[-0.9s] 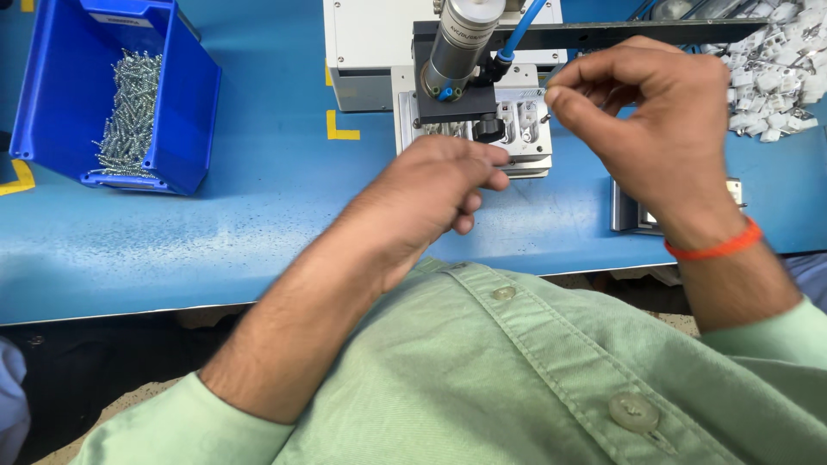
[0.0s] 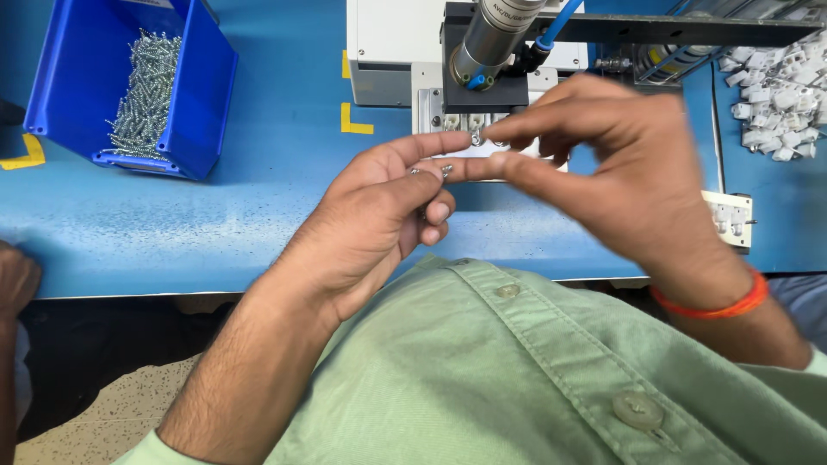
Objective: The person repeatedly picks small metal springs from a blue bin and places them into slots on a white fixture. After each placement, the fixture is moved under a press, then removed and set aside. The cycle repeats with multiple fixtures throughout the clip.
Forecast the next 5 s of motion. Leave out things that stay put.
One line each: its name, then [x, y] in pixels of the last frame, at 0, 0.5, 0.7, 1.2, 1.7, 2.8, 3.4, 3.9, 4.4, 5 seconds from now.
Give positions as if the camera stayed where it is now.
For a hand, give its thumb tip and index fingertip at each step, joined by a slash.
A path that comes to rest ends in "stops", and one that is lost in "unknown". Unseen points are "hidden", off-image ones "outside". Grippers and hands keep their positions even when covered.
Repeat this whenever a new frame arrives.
white five-slot fixture with parts: [483, 127] [483, 127] [483, 127] [483, 127] [483, 127] [483, 127] [483, 127] [483, 127] [398, 133] [116, 94]
few small metal springs: [419, 172] [426, 155] [408, 145] [355, 161] [339, 160] [337, 199] [319, 212] hidden hidden hidden
small metal spring: [446, 171] [451, 162] [443, 135] hidden hidden hidden hidden hidden hidden hidden
left hand: [448, 171]/[471, 141] [445, 145]/[481, 125] [435, 141]/[463, 133] [344, 152]/[378, 159] [319, 145]/[363, 164] [336, 165]/[361, 140] [310, 169]/[325, 142] [280, 194]/[298, 178] [319, 187]/[329, 186] [91, 97]/[129, 111]
right hand: [500, 166]/[501, 135] [461, 163]/[465, 139] [466, 136]/[465, 131] [430, 110]/[438, 100] [391, 125]/[393, 94] [379, 133]/[373, 101] [368, 111]/[369, 103] [366, 122]/[365, 110] [410, 193]/[394, 94] [257, 199]/[180, 65]

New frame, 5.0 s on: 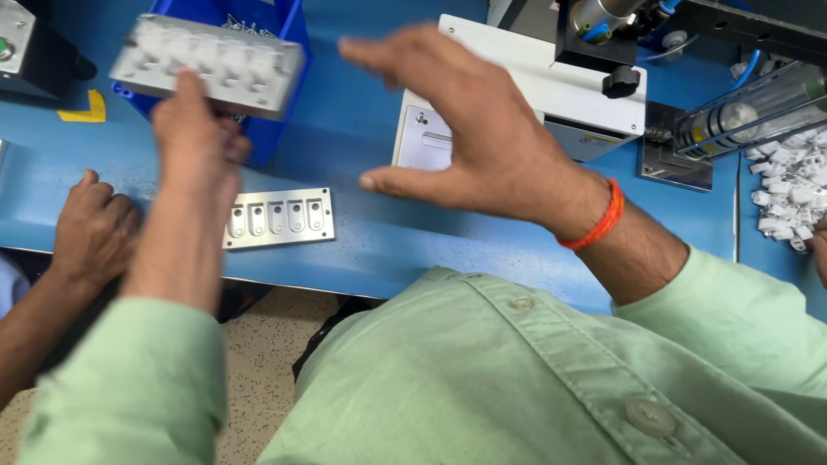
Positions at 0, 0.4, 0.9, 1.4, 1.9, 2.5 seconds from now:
white five-slot fixture with parts: [209, 66] [186, 67] [154, 49] hidden hidden hidden
empty white five-slot plate: [275, 217] [275, 217] [294, 211] [519, 221] [714, 225] hidden
white five-slot fixture with parts: [731, 277] [731, 277] [731, 277] [731, 277] [731, 277] [680, 202]
left hand: [181, 65]/[211, 84] [158, 77]/[193, 92] [261, 212]/[223, 209] [422, 245]/[415, 235] [368, 247]/[370, 246] [356, 189]/[360, 200]
right hand: [374, 189]/[355, 57] [428, 255]/[411, 211] [449, 266]/[433, 226] [519, 239]/[513, 208] [694, 263]/[699, 196] [667, 252]/[676, 164]

